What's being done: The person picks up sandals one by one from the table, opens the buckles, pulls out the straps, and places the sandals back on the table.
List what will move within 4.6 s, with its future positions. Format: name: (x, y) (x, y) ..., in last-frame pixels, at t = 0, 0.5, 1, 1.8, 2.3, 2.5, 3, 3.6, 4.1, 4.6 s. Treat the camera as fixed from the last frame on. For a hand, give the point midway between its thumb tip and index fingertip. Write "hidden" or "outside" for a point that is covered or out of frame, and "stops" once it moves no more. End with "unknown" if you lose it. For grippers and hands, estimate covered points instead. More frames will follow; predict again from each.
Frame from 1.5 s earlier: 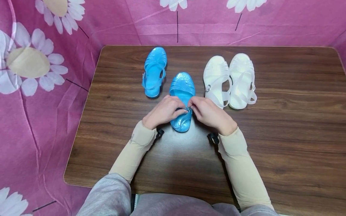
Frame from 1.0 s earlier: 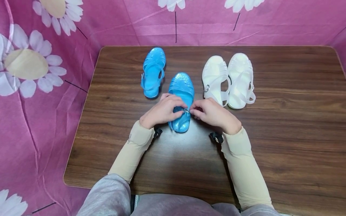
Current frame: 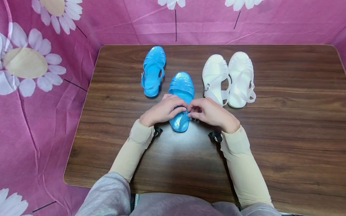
left hand: (190, 109) (188, 115) (187, 113) (188, 108) (186, 109) (185, 110) (186, 107) (187, 107) (185, 104) (181, 98)
right hand: (192, 115) (192, 114) (190, 114) (192, 111) (191, 108) (191, 110) (190, 112) (188, 113) (187, 109) (189, 109)

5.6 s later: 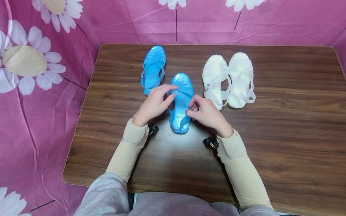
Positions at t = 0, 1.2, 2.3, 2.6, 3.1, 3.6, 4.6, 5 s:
blue jelly sandal: (181, 103) (181, 103) (181, 103) (181, 103) (181, 103) (181, 102) (183, 87) (182, 85)
left hand: (180, 91) (184, 103) (182, 103) (178, 103) (173, 116) (176, 115) (181, 99) (181, 96)
right hand: (192, 110) (192, 116) (194, 121) (193, 123) (191, 125) (191, 123) (193, 105) (192, 106)

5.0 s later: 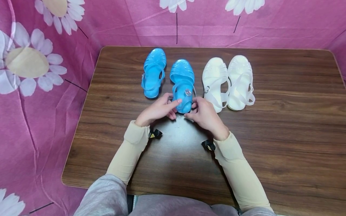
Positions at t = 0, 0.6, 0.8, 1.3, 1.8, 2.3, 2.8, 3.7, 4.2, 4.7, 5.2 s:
blue jelly sandal: (183, 86) (182, 85) (182, 83) (181, 78) (181, 74) stops
white jelly sandal: (215, 83) (215, 83) (215, 83) (215, 83) (215, 83) (215, 83) (215, 83) (215, 83) (216, 86) (215, 87) (214, 92)
left hand: (181, 98) (181, 97) (180, 95) (179, 92) (178, 90) (179, 90) (177, 92) (208, 91) (209, 92) (209, 92) (208, 97)
right hand: (192, 108) (192, 107) (191, 105) (189, 98) (187, 96) (185, 99) (216, 85) (234, 85) (230, 88) (226, 90) (227, 92)

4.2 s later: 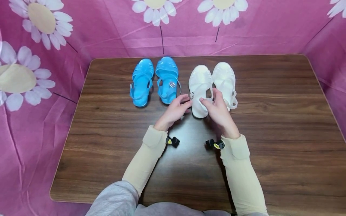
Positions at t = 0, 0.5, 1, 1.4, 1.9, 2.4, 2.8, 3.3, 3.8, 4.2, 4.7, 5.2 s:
white jelly sandal: (201, 91) (200, 92) (199, 97) (197, 102) (195, 108) (194, 114) stops
left hand: (194, 97) (194, 97) (193, 102) (190, 106) (185, 113) (184, 117) (185, 118) (187, 122) (188, 126) stops
right hand: (212, 92) (209, 94) (210, 97) (207, 101) (205, 110) (202, 117) (203, 116) (201, 108) (189, 117) (188, 120) (190, 121) (192, 122)

